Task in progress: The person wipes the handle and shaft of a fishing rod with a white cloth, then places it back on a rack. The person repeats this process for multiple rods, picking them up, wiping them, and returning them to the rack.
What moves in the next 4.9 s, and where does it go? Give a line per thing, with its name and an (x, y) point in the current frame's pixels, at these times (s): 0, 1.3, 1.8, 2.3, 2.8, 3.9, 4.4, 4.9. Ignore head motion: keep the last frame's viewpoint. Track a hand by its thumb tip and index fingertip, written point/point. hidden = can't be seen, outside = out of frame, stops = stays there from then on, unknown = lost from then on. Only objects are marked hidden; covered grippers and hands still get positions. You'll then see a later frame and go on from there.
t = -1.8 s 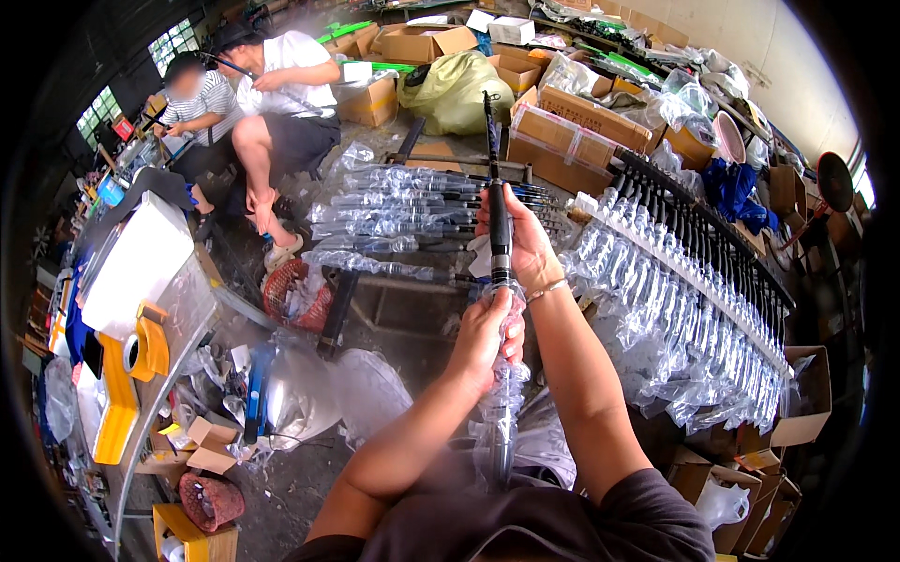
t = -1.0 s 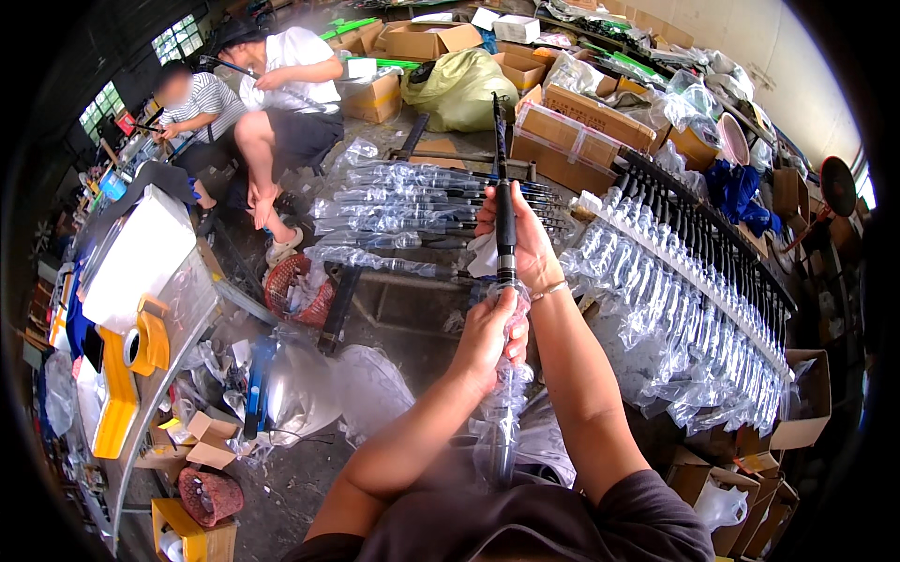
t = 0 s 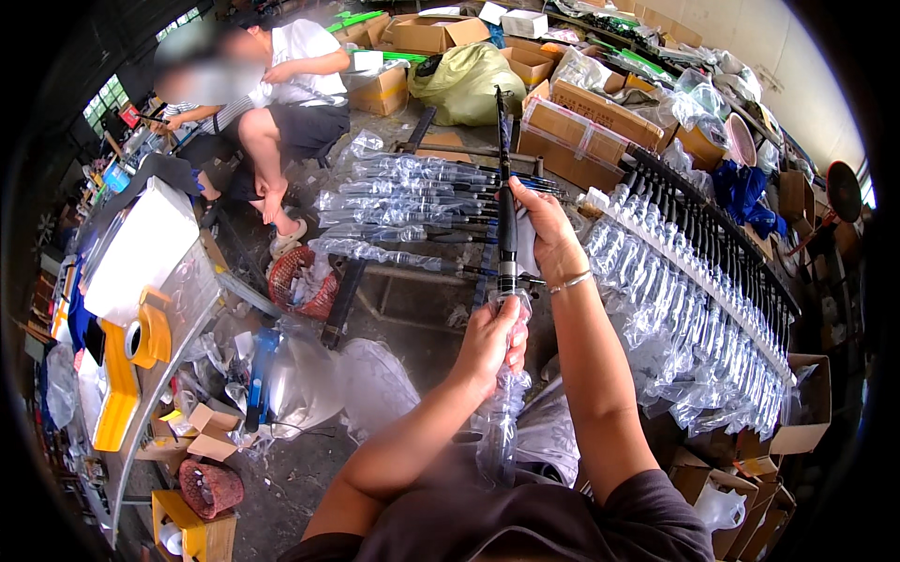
black and blue fishing rod with plastic-wrapped handle: (508, 259) (473, 243) (474, 261) (463, 273) (469, 293) (493, 282) stops
white cloth: (526, 242) (542, 282) (534, 365) (535, 298) (513, 279) (528, 277) stops
left hand: (514, 296)/(526, 317) (473, 291)/(488, 305) (451, 303)/(479, 331) (439, 316)/(461, 350) (442, 336)/(461, 373) (489, 331)/(493, 333) (499, 335)/(500, 338) (489, 330)/(477, 323)
right hand: (512, 178)/(507, 198) (553, 222)/(528, 233) (542, 312)/(523, 324) (516, 251)/(504, 248) (495, 215)/(482, 220) (535, 208)/(519, 215) (543, 211)/(529, 221) (553, 214)/(522, 211)

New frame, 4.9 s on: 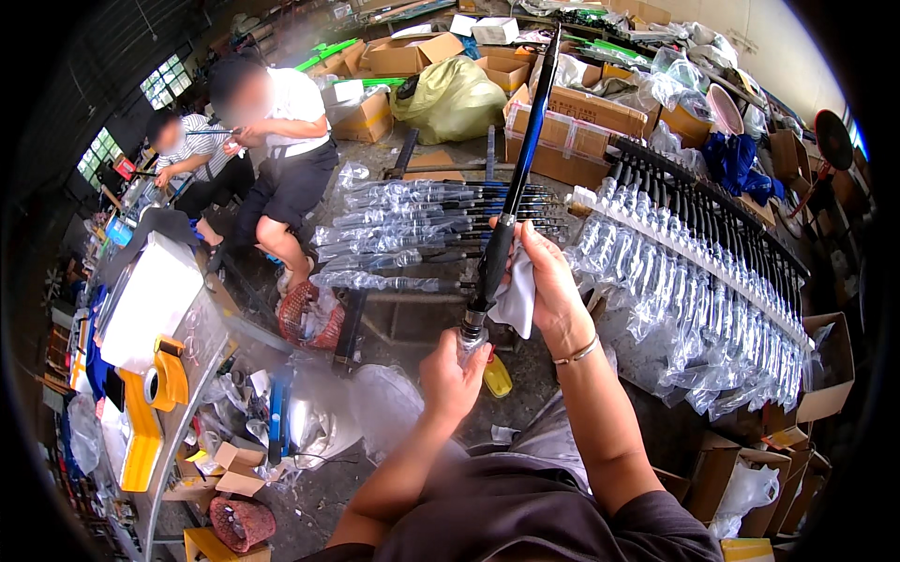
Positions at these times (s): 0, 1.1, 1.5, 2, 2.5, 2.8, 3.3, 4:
black and blue fishing rod with plastic-wrapped handle: (481, 298) (460, 289) (457, 290) (461, 295) (441, 279) (464, 251) (557, 215) (676, 226)
white cloth: (516, 292) (516, 296) (503, 290) (467, 236) (511, 358) hidden hidden hidden
left hand: (483, 344)/(470, 338) (462, 342)/(461, 334) (461, 343)/(463, 342) (465, 344)/(468, 340) (453, 327)/(464, 318) (474, 298)/(489, 290) (534, 336)/(532, 318) (645, 342)/(642, 318)
right hand: (526, 222)/(497, 224) (518, 276)/(523, 250) (497, 276)/(507, 253) (487, 252)/(467, 238) (497, 368)/(498, 344) (475, 432)/(474, 414) (513, 382)/(522, 364) (618, 373)/(627, 373)

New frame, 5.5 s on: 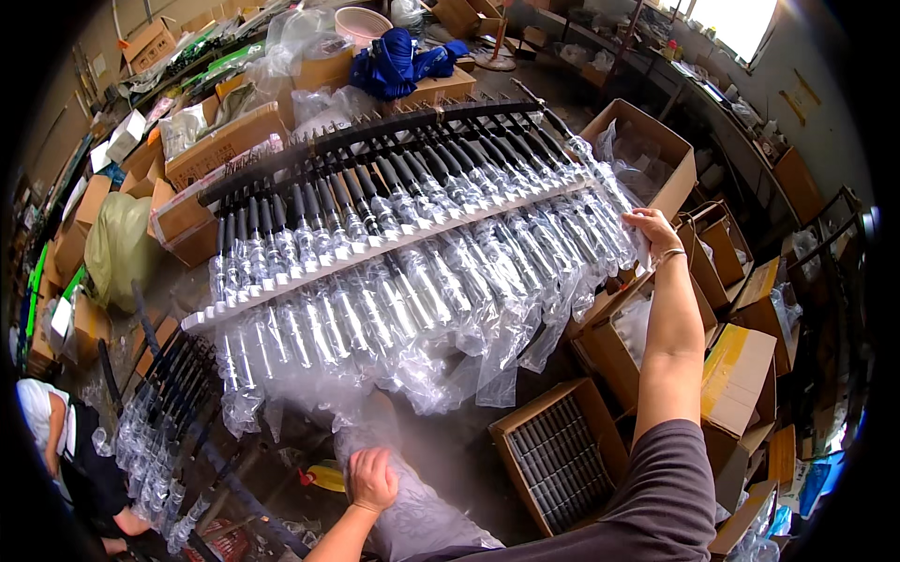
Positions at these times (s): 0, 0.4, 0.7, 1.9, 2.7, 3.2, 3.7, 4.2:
white cloth: (644, 253) (641, 244) (639, 256) (640, 266) (545, 405) (393, 491) (369, 481) (343, 472)
left hand: (390, 470)/(388, 452) (388, 472)/(387, 454) (387, 473)/(386, 454) (388, 471)/(386, 453) (390, 470)/(389, 451) (394, 467)/(388, 450) (387, 464)/(375, 447) (379, 465)/(367, 448)
right hand: (622, 214)/(623, 216) (628, 201)/(627, 205) (633, 205)/(632, 212) (630, 218)/(637, 225) (548, 367)/(546, 362) (386, 450)/(369, 456) (354, 457)/(344, 458) (336, 461)/(328, 461)

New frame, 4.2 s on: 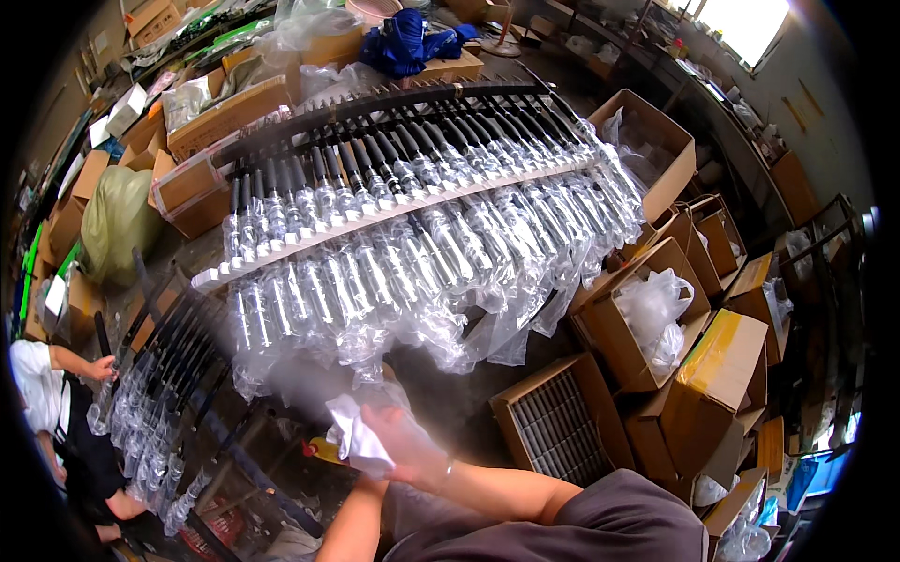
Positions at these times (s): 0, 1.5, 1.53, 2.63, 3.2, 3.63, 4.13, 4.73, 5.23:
white cloth: (357, 436) (568, 318) (583, 311) (479, 386) (367, 470) (377, 464) (384, 467) (349, 490) (323, 517)
left hand: (389, 431)/(377, 413) (392, 433)/(390, 413) (393, 433)/(391, 413) (358, 505)/(346, 489) (230, 497)/(214, 491) (196, 458)/(182, 447) (179, 456)/(173, 453) (95, 503)/(90, 505) unknown
right hand: (358, 419)/(346, 421) (572, 309)/(573, 286) (585, 304)/(589, 278) (511, 363)/(468, 371) (361, 453)/(351, 453) (372, 447)/(367, 455) (381, 451)/(374, 455) (341, 482)/(322, 468) (309, 512)/(288, 495)

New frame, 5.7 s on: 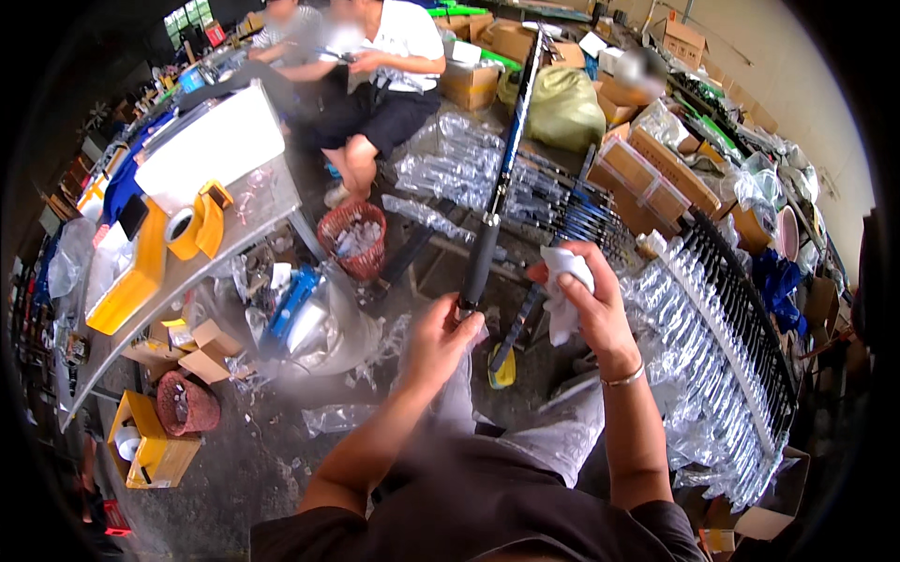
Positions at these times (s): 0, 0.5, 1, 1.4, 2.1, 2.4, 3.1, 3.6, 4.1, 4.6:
white cloth: (564, 291) (488, 225) (497, 208) (501, 235) (539, 206) (570, 189) (588, 273) (543, 319) (545, 294) (536, 274)
black and blue fishing rod with plastic-wrapped handle: (472, 288) (470, 259) (492, 238) (505, 219) (518, 241) (524, 244) (483, 234) (482, 245) (475, 238) (477, 228)
left hand: (478, 316)/(474, 306) (482, 302)/(462, 291) (502, 284)/(486, 276) (501, 275)/(502, 277) (480, 265)/(503, 307) (487, 269)/(502, 315) (456, 262)/(482, 298) (460, 272)/(484, 301) (453, 267)/(478, 290) (501, 278)/(483, 263)
right hand: (560, 277)/(554, 255) (493, 245)/(480, 205) (514, 248)/(497, 212) (519, 268)/(500, 235) (543, 227)/(544, 198) (561, 210)/(565, 178) (585, 262)/(582, 247) (537, 327)/(539, 312) (557, 310)/(559, 288) (547, 290)/(549, 250)

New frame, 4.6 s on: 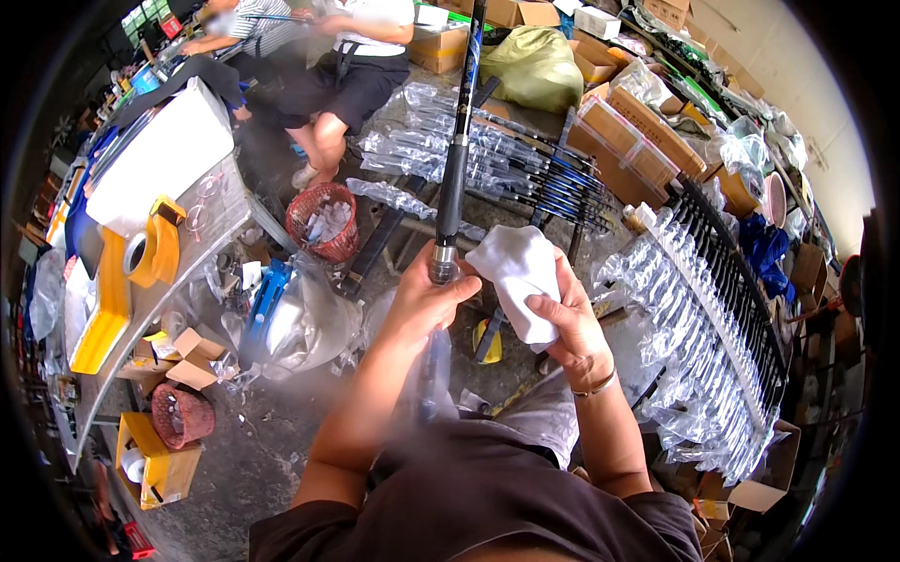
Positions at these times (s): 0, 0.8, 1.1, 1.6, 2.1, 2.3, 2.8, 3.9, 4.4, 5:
white cloth: (517, 277) (498, 293) (501, 316) (505, 304) (559, 218) (530, 208) (519, 269) (523, 280) (542, 265) (539, 253)
black and blue fishing rod with plastic-wrapped handle: (446, 235) (462, 213) (448, 216) (442, 232) (474, 258) (480, 269) (488, 280) (491, 276) (494, 279) (485, 267)
left hand: (478, 282)/(457, 264) (495, 269)/(471, 254) (480, 264)/(460, 255) (478, 285)/(454, 268) (464, 284)/(479, 296) (457, 285)/(482, 310) (449, 296)/(478, 337) (482, 308)/(484, 303) (491, 310)/(477, 288) (467, 293)/(459, 270)
right hand: (532, 299)/(531, 246) (496, 304)/(501, 283) (548, 278)/(512, 274) (549, 274)/(530, 270) (550, 239)/(549, 208) (529, 232)/(526, 205) (520, 285)/(512, 277) (538, 293)/(524, 276) (552, 289)/(542, 261) (545, 283)/(538, 250)

